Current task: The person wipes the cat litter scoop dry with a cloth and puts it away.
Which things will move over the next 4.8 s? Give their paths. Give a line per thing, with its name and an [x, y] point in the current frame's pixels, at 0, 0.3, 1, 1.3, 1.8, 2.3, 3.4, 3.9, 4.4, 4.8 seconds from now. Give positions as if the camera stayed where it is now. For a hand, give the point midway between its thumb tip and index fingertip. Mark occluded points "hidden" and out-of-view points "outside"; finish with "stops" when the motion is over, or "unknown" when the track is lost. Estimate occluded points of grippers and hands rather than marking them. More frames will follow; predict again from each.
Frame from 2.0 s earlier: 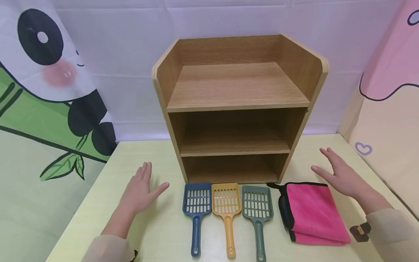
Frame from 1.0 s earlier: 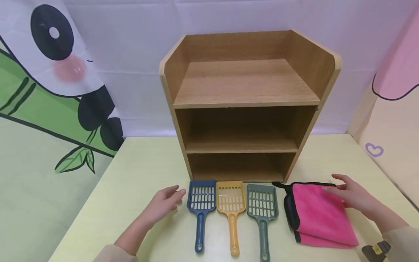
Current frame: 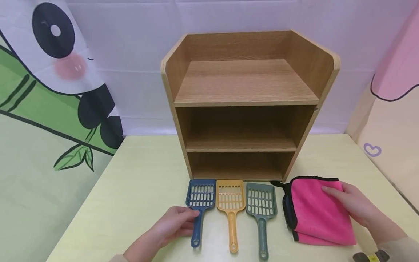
blue litter scoop: [200, 204] [197, 204] [192, 202] [194, 192] [228, 185] [239, 187] [246, 179] [248, 189] [255, 215] [257, 210]
pink cloth with black trim: [319, 210] [319, 207] [317, 191] [310, 185] [284, 181] [273, 185] [270, 184] [274, 176] [254, 193] [262, 190]
left hand: [194, 213] [189, 218] [177, 217] [179, 206] [205, 197] [217, 195] [224, 184] [221, 191] [232, 204] [233, 202]
right hand: [315, 190] [317, 185] [315, 173] [309, 168] [284, 162] [262, 166] [260, 170] [262, 169] [242, 190] [248, 189]

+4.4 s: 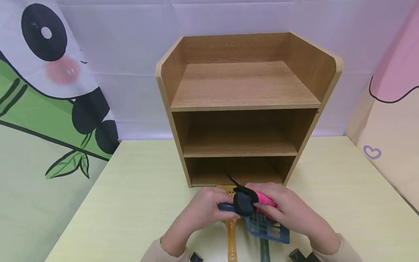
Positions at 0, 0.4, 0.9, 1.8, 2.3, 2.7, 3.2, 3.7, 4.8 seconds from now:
blue litter scoop: [257, 223] [258, 218] [256, 213] [252, 216] [249, 202] [247, 180] [254, 174] [259, 178] [259, 178]
pink cloth with black trim: [255, 199] [263, 196] [267, 193] [268, 196] [279, 189] [280, 189] [267, 191] [268, 196] [266, 198]
left hand: [232, 212] [233, 210] [229, 206] [225, 209] [221, 200] [222, 187] [233, 190] [239, 199] [239, 198]
right hand: [242, 197] [248, 195] [254, 193] [256, 195] [266, 181] [276, 165] [260, 173] [264, 177] [262, 177]

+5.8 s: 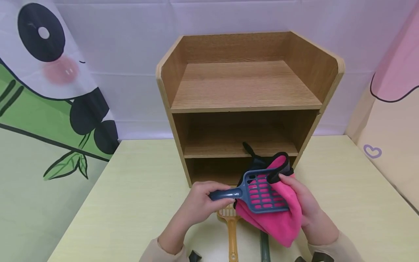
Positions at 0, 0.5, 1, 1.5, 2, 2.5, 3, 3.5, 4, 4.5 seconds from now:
blue litter scoop: [256, 192] [250, 195] [252, 196] [229, 197] [236, 199] [245, 201] [234, 205] [247, 200] [238, 202] [243, 202]
pink cloth with black trim: [282, 193] [279, 200] [294, 185] [269, 191] [273, 190] [270, 190] [272, 197] [274, 190] [266, 195] [272, 192]
left hand: [227, 195] [220, 198] [221, 201] [223, 200] [227, 202] [222, 204] [225, 208] [221, 203] stops

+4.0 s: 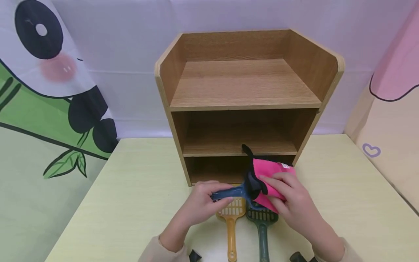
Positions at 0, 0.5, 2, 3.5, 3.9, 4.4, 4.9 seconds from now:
blue litter scoop: [242, 191] [247, 190] [239, 188] [232, 178] [225, 183] [215, 173] [208, 140]
pink cloth with black trim: [270, 182] [275, 180] [274, 187] [274, 176] [294, 183] [289, 200] [286, 213]
left hand: [228, 194] [227, 194] [222, 191] [213, 183] [192, 189] [179, 183] [167, 157]
right hand: [256, 185] [257, 185] [267, 175] [281, 179] [296, 174] [287, 184] [282, 190]

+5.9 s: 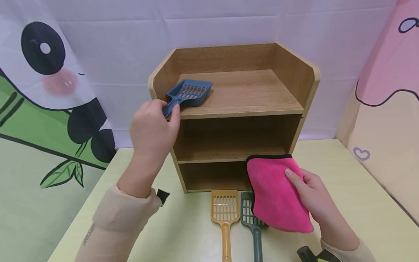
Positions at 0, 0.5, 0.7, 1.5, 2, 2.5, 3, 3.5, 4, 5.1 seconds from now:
blue litter scoop: [186, 95] [186, 94] [188, 92] [189, 86] stops
left hand: [166, 107] [173, 119] [171, 116] [165, 106] [167, 107] [175, 106] [175, 108] [179, 142] [191, 174] [220, 227]

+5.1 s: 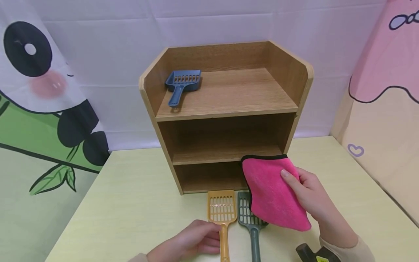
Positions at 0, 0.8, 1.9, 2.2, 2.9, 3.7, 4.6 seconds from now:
pink cloth with black trim: [274, 192] [273, 192] [259, 190] [257, 191] [267, 187] [263, 182] [247, 206]
yellow litter scoop: [223, 218] [211, 215] [232, 202] [229, 202] [239, 185] [240, 200] [243, 232]
left hand: [217, 229] [199, 230] [215, 212] [220, 206] [218, 190] [213, 202] [223, 213]
right hand: [273, 175] [273, 175] [252, 184] [248, 182] [258, 172] [258, 173] [239, 199]

